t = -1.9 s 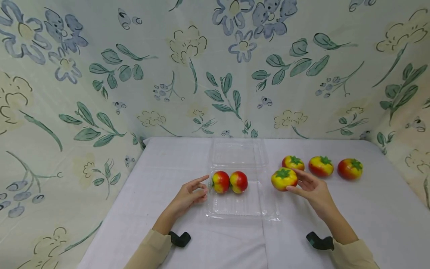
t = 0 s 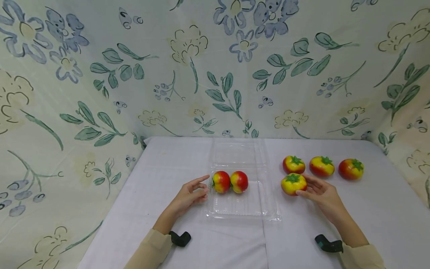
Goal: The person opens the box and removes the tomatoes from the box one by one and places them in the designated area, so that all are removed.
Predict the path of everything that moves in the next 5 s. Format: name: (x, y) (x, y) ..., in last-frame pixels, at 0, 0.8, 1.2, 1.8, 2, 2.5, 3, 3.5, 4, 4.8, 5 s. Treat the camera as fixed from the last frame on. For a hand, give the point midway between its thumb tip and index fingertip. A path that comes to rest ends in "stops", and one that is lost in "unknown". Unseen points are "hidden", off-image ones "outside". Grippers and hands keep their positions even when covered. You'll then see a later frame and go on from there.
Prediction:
red and yellow tomato: (294, 185) (296, 187) (296, 187) (297, 187) (298, 188) stops
right hand: (305, 182) (306, 185) (306, 184) (307, 186) (308, 186) (310, 189) (311, 191) (312, 190) (314, 188) (317, 178) (315, 177)

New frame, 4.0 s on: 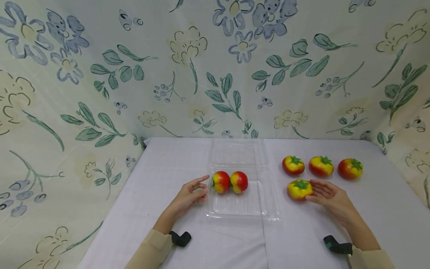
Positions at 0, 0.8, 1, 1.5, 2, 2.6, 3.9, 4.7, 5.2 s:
right hand: (313, 187) (316, 178) (314, 178) (304, 178) (288, 180) (274, 182) (249, 183) (242, 182) (240, 183)

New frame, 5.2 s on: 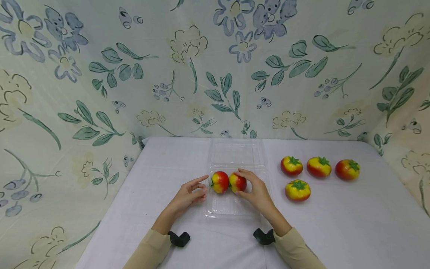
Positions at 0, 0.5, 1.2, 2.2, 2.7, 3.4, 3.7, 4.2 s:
right hand: (239, 183) (239, 184) (242, 183) (243, 183) (243, 181) (245, 180) (247, 180) (251, 180)

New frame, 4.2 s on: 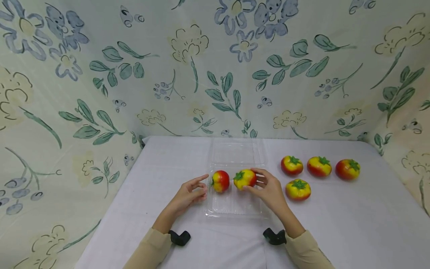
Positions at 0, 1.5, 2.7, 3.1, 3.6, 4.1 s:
red and yellow tomato: (245, 179) (256, 180) (278, 178) (284, 177) (291, 175) (298, 175)
right hand: (251, 179) (265, 178) (288, 177) (293, 176) (302, 175) (309, 173)

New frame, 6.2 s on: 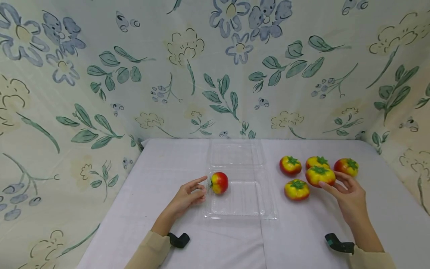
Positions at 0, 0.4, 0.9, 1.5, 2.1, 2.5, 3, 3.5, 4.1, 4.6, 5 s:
red and yellow tomato: (320, 176) (323, 179) (324, 181) (324, 184) (324, 187) (325, 188) (326, 188) (328, 190) (329, 191) stops
right hand: (332, 175) (333, 178) (334, 181) (334, 183) (335, 187) (335, 187) (336, 188) (339, 188) (339, 190) (340, 190) (340, 186)

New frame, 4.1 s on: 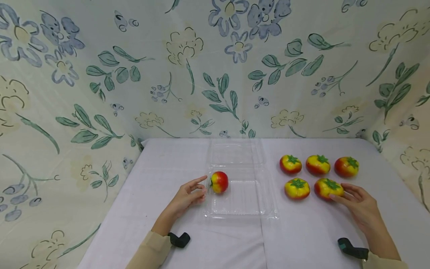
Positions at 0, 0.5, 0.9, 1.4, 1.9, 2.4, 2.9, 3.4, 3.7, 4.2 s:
right hand: (339, 188) (340, 188) (340, 184) (335, 178) (323, 178) (305, 178) (290, 181) (276, 185) (267, 187) (255, 188)

